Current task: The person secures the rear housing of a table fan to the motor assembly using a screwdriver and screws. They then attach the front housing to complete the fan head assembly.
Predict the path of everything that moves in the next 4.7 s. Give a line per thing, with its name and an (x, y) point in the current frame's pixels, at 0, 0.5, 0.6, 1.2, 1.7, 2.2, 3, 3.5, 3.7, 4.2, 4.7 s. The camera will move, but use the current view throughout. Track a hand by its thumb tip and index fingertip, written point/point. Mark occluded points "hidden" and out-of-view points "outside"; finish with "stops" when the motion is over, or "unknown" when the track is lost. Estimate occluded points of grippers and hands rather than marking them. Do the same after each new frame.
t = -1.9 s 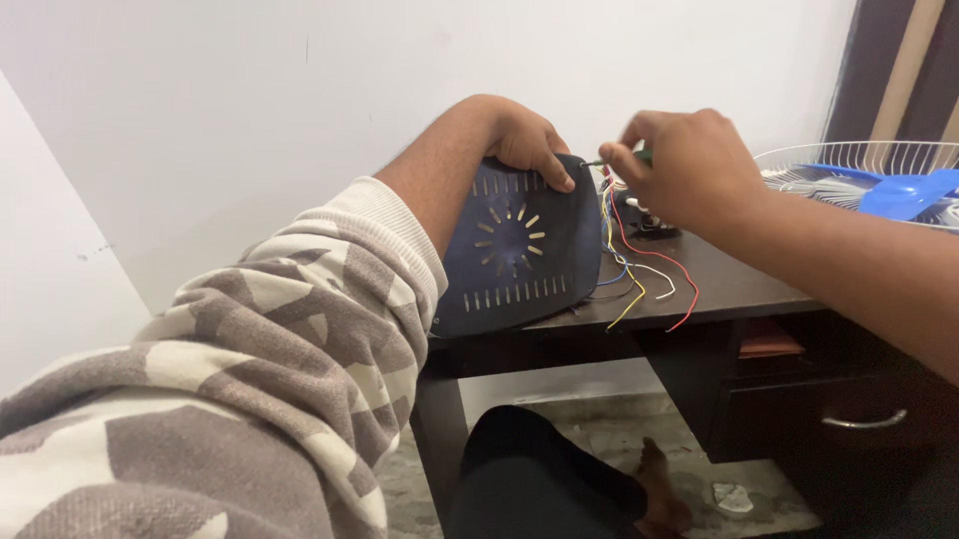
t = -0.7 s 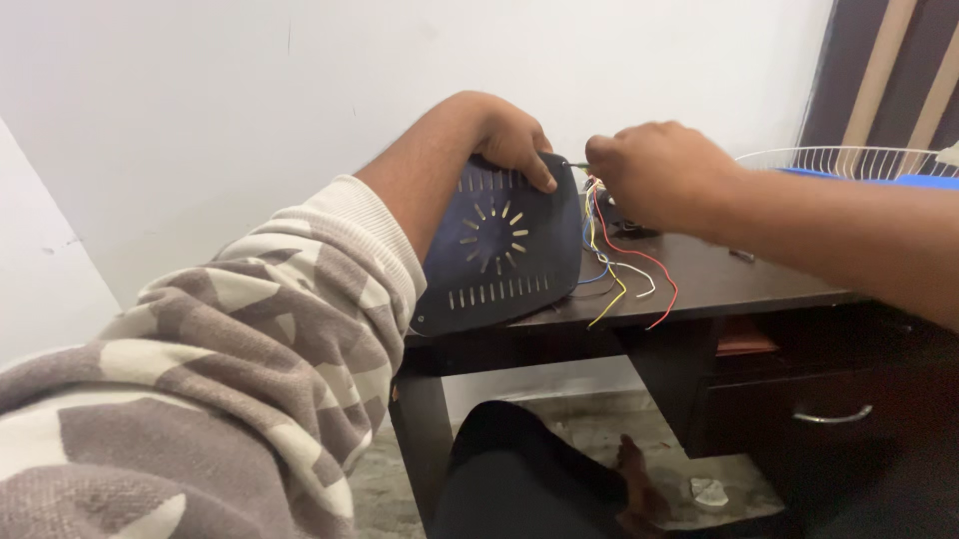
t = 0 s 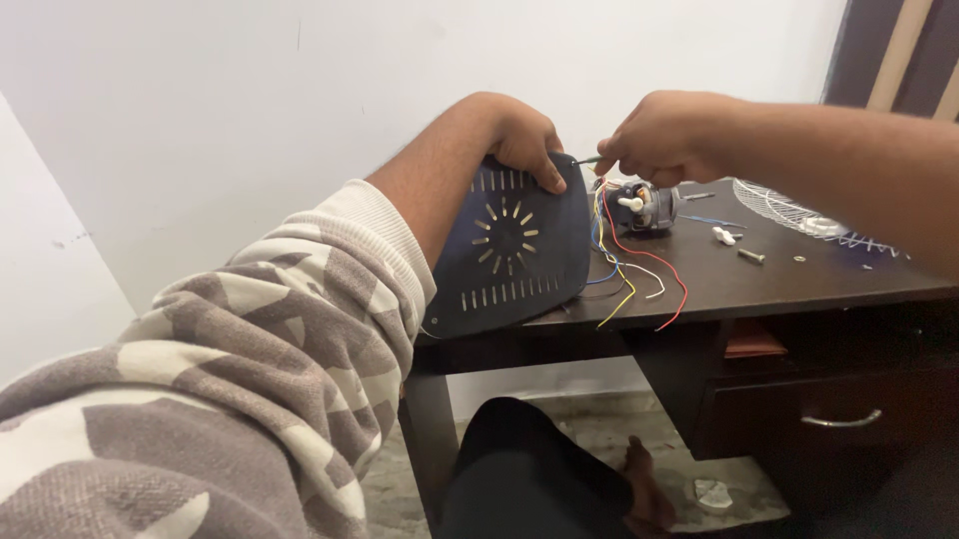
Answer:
green screwdriver: (598, 159) (593, 159) (590, 162) (598, 153) (590, 162) (592, 161) (587, 160) (587, 173) (629, 217) (691, 257) (696, 279)
left hand: (560, 194)/(557, 183) (559, 193)/(556, 180) (558, 194)/(557, 179) (559, 192)/(561, 175) (557, 192)/(559, 176) (559, 191)/(559, 177) (557, 190)/(554, 180) (566, 190)/(549, 179) (571, 181)/(547, 178) stops
right hand: (598, 148)/(601, 169) (628, 175)/(621, 162) (619, 176)/(620, 169) (619, 154)/(620, 157) (601, 167)/(608, 177) (611, 169)/(603, 185) (599, 163)/(603, 180) (603, 178)/(594, 198) (645, 216)/(632, 237) (688, 265)/(695, 260) (869, 261)/(875, 268)

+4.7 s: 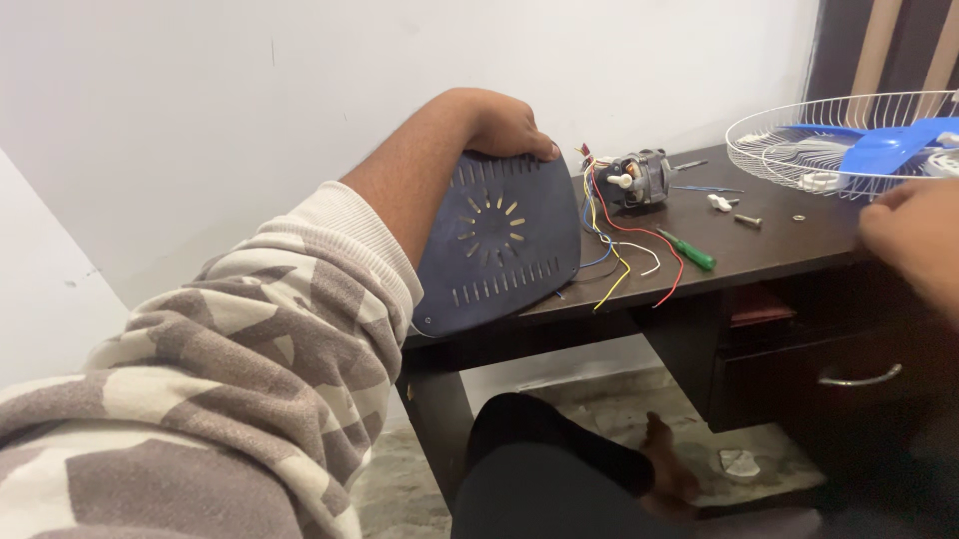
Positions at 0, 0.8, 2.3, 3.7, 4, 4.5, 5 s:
right hand: (865, 215)/(871, 222) (823, 209)/(832, 214) (587, 265)/(592, 258) (581, 261)/(592, 258) (588, 267)/(593, 254) stops

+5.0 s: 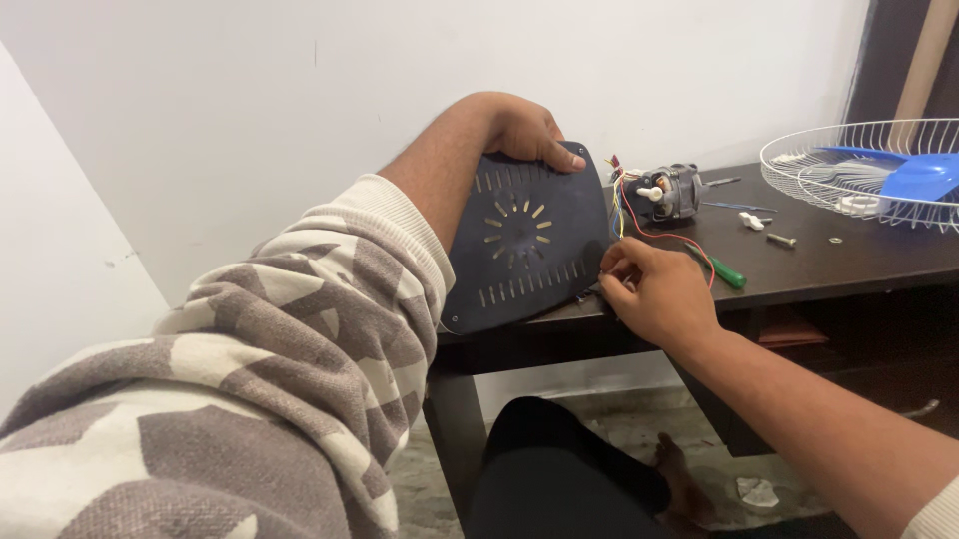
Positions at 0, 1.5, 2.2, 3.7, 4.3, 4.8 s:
white fan stand with black vented base plate: (518, 235) (518, 237) (514, 235) (549, 266) (614, 342) (590, 376)
green screwdriver: (722, 269) (722, 269) (722, 269) (746, 233) (789, 220) (836, 250)
left hand: (582, 171)/(554, 170) (581, 175)/(552, 169) (581, 168)/(555, 168) (541, 193)/(515, 170) (587, 223)/(563, 241) (588, 284)/(550, 294)
right hand: (605, 279)/(611, 269) (601, 275)/(610, 274) (719, 238)/(729, 234) (742, 251)/(746, 244) (749, 231)/(739, 229) (769, 271)/(758, 264)

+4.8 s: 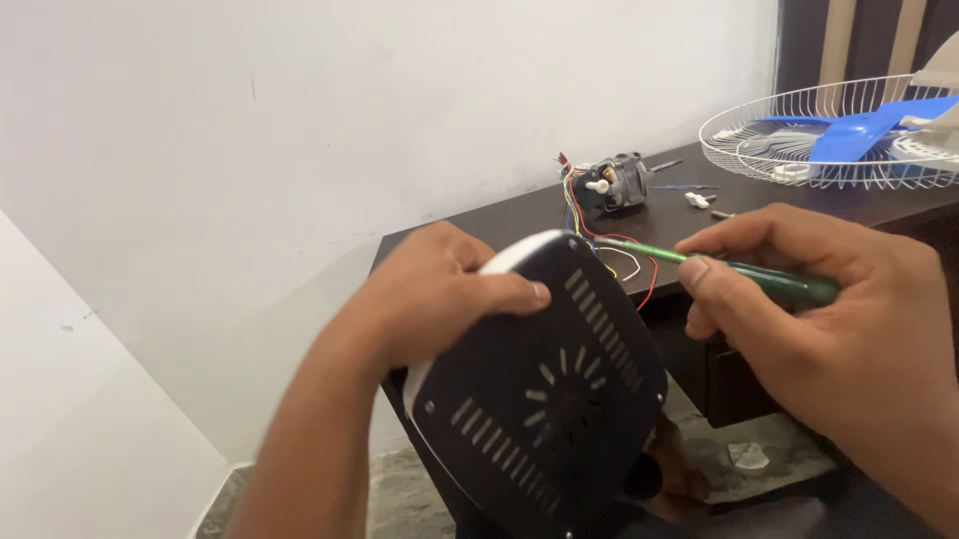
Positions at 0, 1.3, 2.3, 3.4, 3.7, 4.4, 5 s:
white fan stand with black vented base plate: (551, 392) (562, 337) (557, 336) stops
green screwdriver: (727, 273) (731, 288) (710, 301) (717, 285) (696, 281) (706, 282) (674, 286)
left hand: (535, 302)/(504, 312) (613, 263)/(649, 249) (617, 260)/(648, 248) (619, 259)/(649, 250) (619, 259)/(650, 252) (617, 257)/(636, 256) (613, 259)/(634, 255)
right hand: (704, 266)/(696, 258) (712, 277)/(703, 274) (696, 297)/(700, 287) (699, 287)/(716, 281) (704, 269)/(719, 269) (689, 280)/(707, 295) (673, 291)/(691, 284)

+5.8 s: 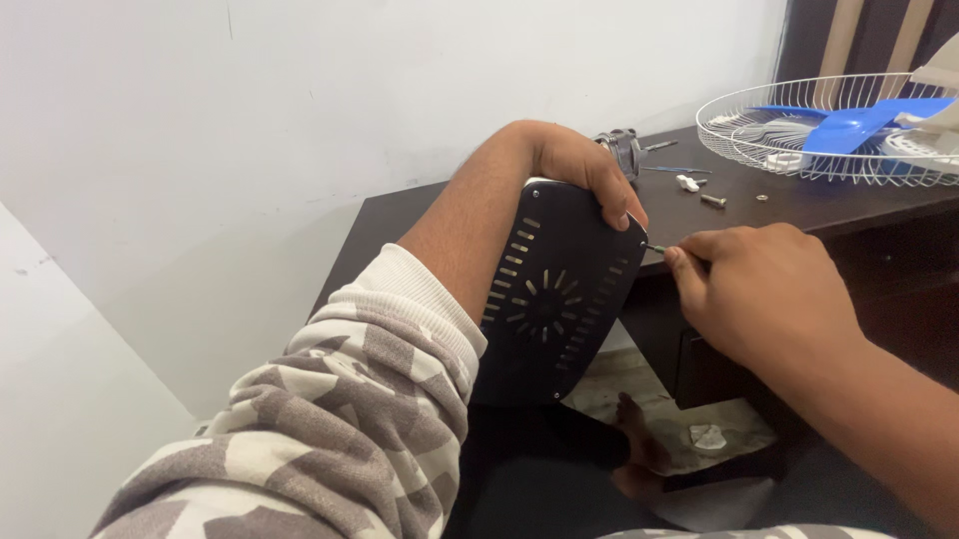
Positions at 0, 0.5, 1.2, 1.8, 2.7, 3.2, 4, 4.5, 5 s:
white fan stand with black vented base plate: (545, 301) (545, 298) (540, 298) (542, 301) (549, 300) (554, 295) (400, 254) (417, 164) (424, 209)
green screwdriver: (667, 252) (667, 252) (661, 258) (720, 206) stops
left hand: (616, 227)/(637, 223) (613, 223)/(646, 224) (616, 232)/(647, 232) (618, 236)/(652, 233) (625, 221)/(641, 224) (598, 145)/(550, 146) (443, 96)/(433, 117) (373, 39)/(363, 38) (409, 124)/(392, 92)
right hand: (675, 258)/(692, 261) (677, 251)/(683, 260) (669, 260)/(660, 289) (731, 218)/(723, 193) (643, 249)/(651, 206) (619, 265)/(640, 230) (698, 158)/(658, 81) unknown

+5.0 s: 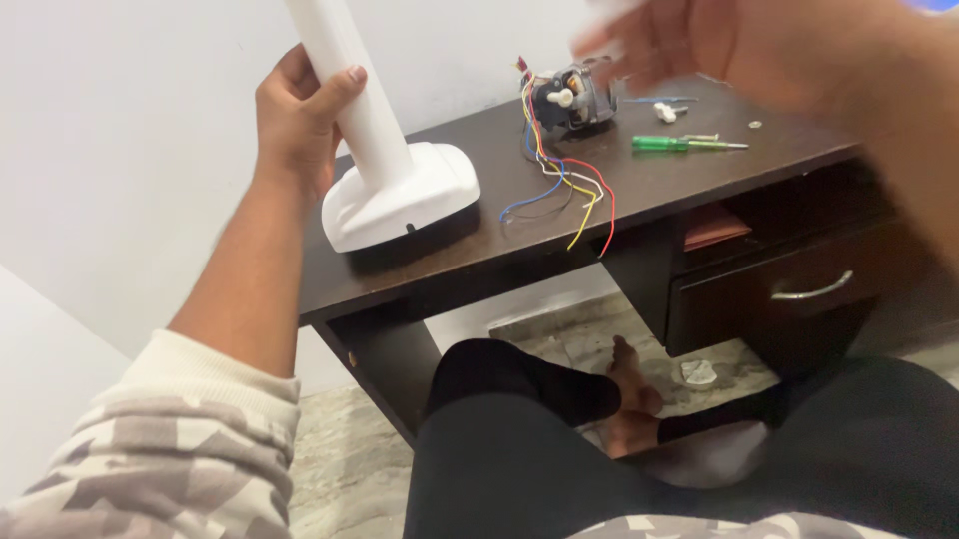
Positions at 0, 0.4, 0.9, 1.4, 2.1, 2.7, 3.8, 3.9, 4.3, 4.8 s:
fan motor with colored wires: (572, 99) (572, 99) (572, 99) (599, 96) (571, 81) (517, 49) (508, 56) (505, 55) (485, 61) (491, 86)
beige vented motor housing: outside outside outside outside outside outside outside outside (639, 50) (588, 94)
left hand: (357, 74)/(338, 39) (343, 87)/(254, 32) (572, 119)/(523, 43) (581, 97)/(552, 68) (499, 31)/(513, 75) (445, 82)/(492, 66) (452, 89)/(492, 65) (452, 90)/(492, 66) (439, 86)/(480, 59) (464, 88)/(491, 68)
right hand: outside/(615, 36) (638, 94)/(630, 129) (614, 140)/(626, 139) (610, 167)/(625, 163) (621, 154)/(635, 153) outside/(864, 7) (890, 5)/(905, 21) outside/(887, 13) (685, 7)/(699, 14) (604, 71)/(644, 61)

